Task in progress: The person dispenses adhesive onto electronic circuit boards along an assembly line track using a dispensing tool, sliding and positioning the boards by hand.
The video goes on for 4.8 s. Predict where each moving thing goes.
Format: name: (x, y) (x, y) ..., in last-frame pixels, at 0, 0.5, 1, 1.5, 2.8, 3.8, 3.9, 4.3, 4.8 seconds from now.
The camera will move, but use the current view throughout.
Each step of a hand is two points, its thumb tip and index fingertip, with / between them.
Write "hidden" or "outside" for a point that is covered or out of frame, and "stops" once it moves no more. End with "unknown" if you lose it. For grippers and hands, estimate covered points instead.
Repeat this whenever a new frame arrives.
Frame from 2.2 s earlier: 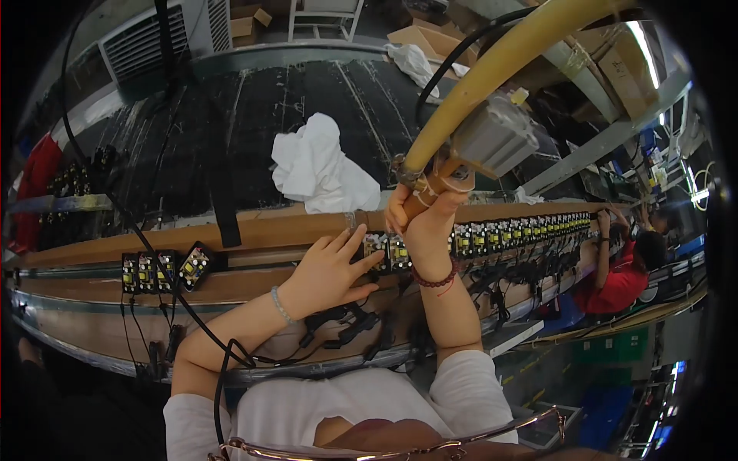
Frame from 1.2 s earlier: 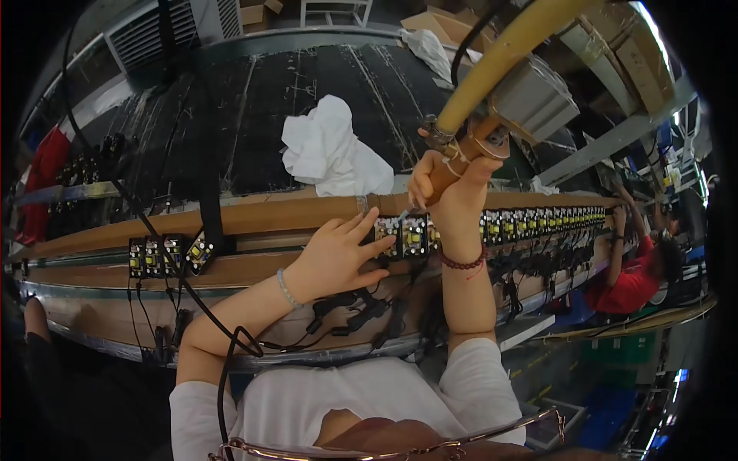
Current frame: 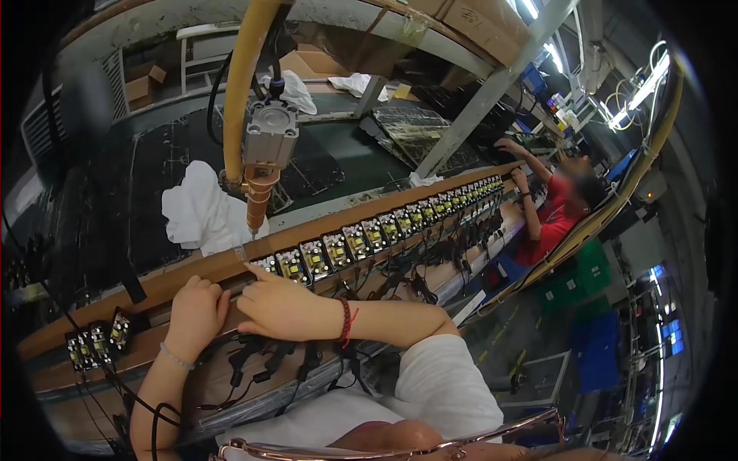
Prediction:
adhesive dispenser with yellow hose: (263, 171) (263, 171) (263, 171) (227, 173) (252, 167) (241, 177) (241, 172) (291, 171) (312, 185)
circuit board in black case: (120, 331) (120, 331) (120, 331) (197, 304) (278, 275) stops
circuit board in black case: (101, 342) (101, 342) (94, 350) (171, 316) (261, 284) stops
circuit board in black case: (88, 347) (88, 347) (82, 353) (152, 325) (238, 292) stops
circuit board in black case: (76, 352) (76, 352) (71, 358) (134, 330) (215, 300) stops
circuit board in black case: hidden hidden hidden hidden (103, 346) (130, 330) (152, 321) (197, 309) (197, 309)
circuit board in black case: hidden hidden hidden hidden (86, 345) (110, 337) (128, 330) (166, 309) (166, 309)
circuit board in black case: hidden hidden hidden hidden (75, 348) (98, 340) (115, 334) (151, 316) (151, 316)
circuit board in black case: hidden hidden hidden hidden (67, 352) (85, 344) (99, 339) (119, 326) (132, 314)
circuit board in black case: (266, 272) (306, 256) (299, 264) (290, 272) (290, 272) (290, 272) (290, 272) (290, 272) hidden
circuit board in black case: (292, 266) (323, 252) (315, 257) (306, 263) (306, 263) (306, 263) (306, 263) (306, 263) hidden
circuit board in black case: (315, 258) (338, 247) (332, 250) (326, 254) (326, 254) (326, 254) (326, 254) (326, 254) hidden
left hand: (226, 297)/(217, 300) (171, 319)/(161, 319) (79, 343)/(67, 341) (161, 340)/(134, 318) (171, 342)/(159, 342) (91, 338)/(79, 335) (111, 341)/(92, 327) (134, 341)/(116, 317) (140, 337)/(129, 315)
right hand: (243, 330)/(256, 312) (285, 270)/(299, 262) (281, 258)/(295, 243) (180, 214)/(181, 208) (205, 198)/(207, 197) (200, 207)/(202, 206) (200, 204)/(200, 204) (250, 212)/(211, 192) (271, 210)/(252, 209)

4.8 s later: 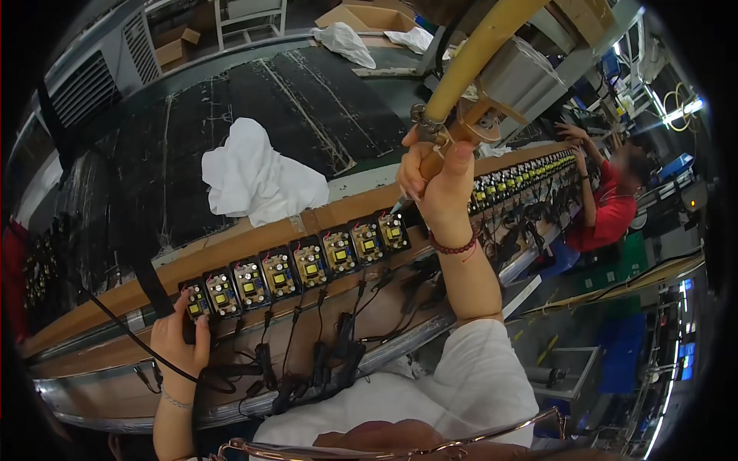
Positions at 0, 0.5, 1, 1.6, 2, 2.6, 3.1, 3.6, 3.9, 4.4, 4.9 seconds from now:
adhesive dispenser with yellow hose: (470, 124) (453, 127) (449, 127) (463, 129) (462, 129) (467, 131) (469, 128) (473, 150) (454, 156) (449, 162) (455, 151)
left hand: (200, 320)/(183, 292) (183, 316)/(175, 294) (182, 315)/(177, 295) (182, 314)/(177, 295) (182, 315)/(176, 294) (180, 314)/(176, 294) (181, 314)/(174, 297) (355, 309)/(367, 241) (387, 273)/(395, 225) (398, 269)/(394, 222) (396, 271)/(394, 223)
right hand: (470, 143)/(403, 142) (446, 140)/(394, 147) (445, 145)/(395, 149) (455, 147)/(407, 149) (456, 146)/(411, 150) (459, 145)/(414, 152) (466, 140)/(416, 150) (481, 184)/(410, 161) (468, 196)/(400, 179) (447, 192)/(413, 204) (466, 187)/(410, 182)

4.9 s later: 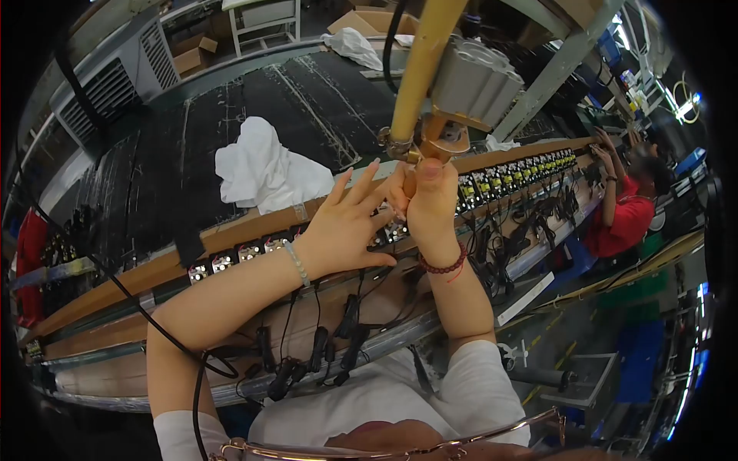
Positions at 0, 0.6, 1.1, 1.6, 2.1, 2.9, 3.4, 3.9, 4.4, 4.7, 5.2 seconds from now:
adhesive dispenser with yellow hose: (442, 136) (429, 152) (420, 153) (409, 95) (392, 110) (394, 116) (404, 116) (404, 122) (412, 111) (417, 109) (364, 106)
circuit board in black case: (376, 235) (368, 231) (365, 228) (363, 226) (363, 226) (363, 226) (363, 226) (363, 226) (363, 226) (363, 226) (356, 232)
circuit board in black case: (250, 252) (244, 260) (247, 258) (249, 260) (249, 260) (249, 260) (249, 260) (249, 260) (249, 260) (249, 260) (241, 266)
circuit board in black case: (224, 262) (218, 270) (220, 269) (222, 268) (222, 268) (222, 268) (222, 268) (222, 268) (222, 268) (222, 268) (216, 275)
left hand: (392, 259)/(390, 212) (363, 267)/(361, 222) (362, 267)/(360, 224) (360, 271)/(361, 227) (364, 270)/(363, 226) (364, 270)/(362, 226) (363, 271)/(361, 226) (363, 271)/(361, 227) (360, 270)/(359, 226) (360, 270)/(357, 226) (351, 300)/(333, 241)
right hand: (438, 163)/(395, 166) (424, 183)/(357, 172) (417, 187)/(355, 180) (398, 120)/(348, 130) (381, 129)/(347, 139) (380, 138)/(348, 135) (389, 134)/(355, 135) (387, 145)/(360, 126) (395, 132)/(368, 138) (398, 129)/(363, 129) (346, 135)/(304, 144)

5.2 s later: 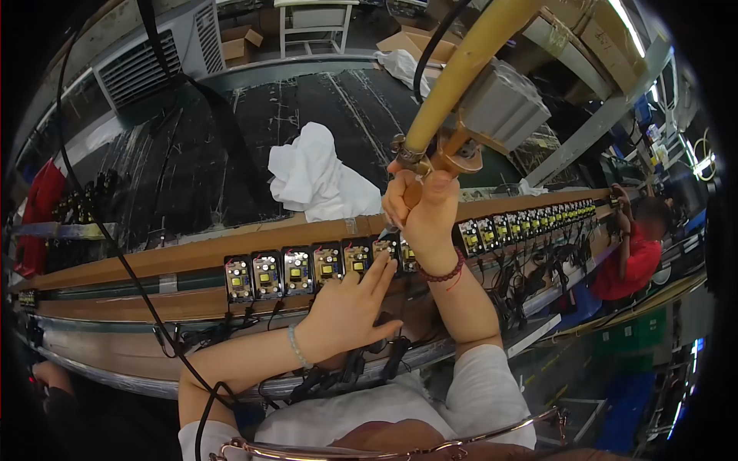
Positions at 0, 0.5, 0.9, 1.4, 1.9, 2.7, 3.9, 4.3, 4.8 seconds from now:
adhesive dispenser with yellow hose: (458, 150) (447, 153) (451, 155) (457, 158) (458, 163) (461, 157) (446, 200) (435, 204) (432, 193)
left hand: (395, 317)/(390, 260) (386, 321)/(383, 269) (380, 319)/(382, 269) (381, 316)/(383, 270) (381, 316)/(383, 270) (378, 315)/(383, 271) (363, 296)/(384, 260) (373, 293)/(379, 261) (377, 294)/(384, 257)
right hand: (448, 175)/(388, 167) (430, 177)/(391, 181) (423, 179)/(384, 189) (444, 178)/(401, 175) (447, 184)/(404, 184) (445, 175)/(409, 176) (444, 237)/(376, 210) (429, 238)/(377, 221) (426, 227)/(376, 202)

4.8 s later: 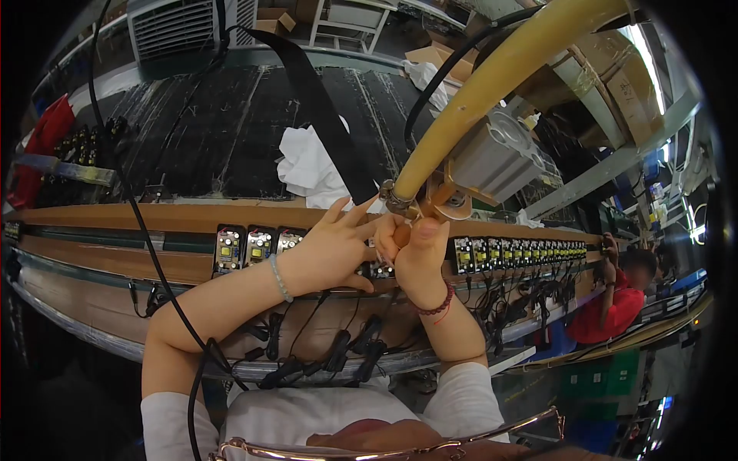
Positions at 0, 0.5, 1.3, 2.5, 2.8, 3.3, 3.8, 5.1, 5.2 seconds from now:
adhesive dispenser with yellow hose: (445, 196) (481, 177) (424, 205) (443, 167) (433, 172) (435, 169) (442, 164) (449, 169) (450, 168)
circuit board in black case: (381, 260) (410, 259) hidden (378, 253) stops
circuit board in black case: hidden (384, 255) (353, 256) stops
circuit board in black case: hidden (349, 255) hidden (321, 247) stops
circuit board in black case: (231, 249) (258, 245) (228, 248) stops
left hand: (366, 291)/(379, 255) (332, 297)/(352, 250) (330, 290)/(354, 248) (352, 299)/(356, 254) (346, 296)/(343, 261) (342, 291)/(349, 257) stops
right hand: (436, 225)/(387, 196) (486, 206)/(400, 179) (406, 241)/(344, 215) (439, 189)/(362, 162) (394, 190)/(371, 162) (414, 196)/(353, 184) (422, 183)/(358, 171) (445, 189)/(384, 183) (444, 185)/(385, 183)

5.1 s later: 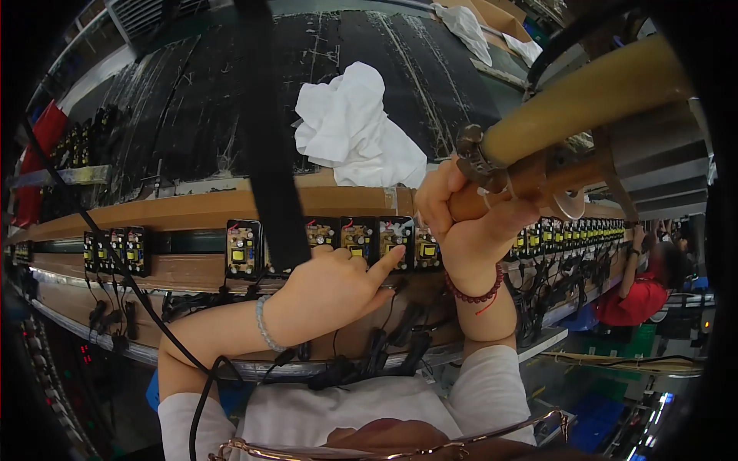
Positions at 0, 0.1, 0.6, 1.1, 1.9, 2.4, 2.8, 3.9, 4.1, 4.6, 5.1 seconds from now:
adhesive dispenser with yellow hose: (553, 180) (556, 179) (548, 160) (589, 185) (554, 176) (555, 181) (557, 180) (562, 167) (567, 171) (581, 203) (509, 239)
circuit board in black case: (428, 245) (428, 245) (428, 245) (457, 262) hidden hidden hidden hidden hidden hidden hidden
circuit board in black case: (395, 242) (395, 242) (395, 242) (425, 253) (438, 245) (438, 245) (438, 245) (438, 245) (438, 245) (438, 245) hidden
circuit board in black case: (359, 241) (359, 241) (359, 241) (392, 259) (402, 263) stops
circuit board in black case: (322, 237) (322, 237) (322, 237) (357, 249) (376, 241) (376, 241) (376, 241) (376, 241) (376, 241) (376, 241) hidden
circuit board in black case: (280, 248) (280, 248) (280, 248) (320, 252) (337, 246) (337, 246) (337, 246) (337, 246) (337, 246) hidden hidden
circuit board in black case: (243, 249) (243, 249) (243, 249) (282, 258) (288, 261) stops
left hand: (384, 294)/(399, 251) (384, 294)/(399, 250) (374, 305)/(385, 261) (303, 295)/(265, 237) (404, 323)/(408, 271) (401, 321)/(405, 275) (401, 313)/(404, 275) (401, 310)/(404, 276) (401, 310)/(404, 276) (387, 300)/(407, 247) (386, 295)/(394, 258)
right hand: (556, 221)/(451, 176) (556, 216)/(452, 177) (545, 203)/(438, 134) (596, 234)/(468, 137) (550, 209)/(444, 161) (552, 223)/(447, 168) (560, 209)/(456, 166) (558, 209)/(470, 171) (567, 211)/(478, 174) (582, 245)/(469, 174) (471, 258)/(438, 227)

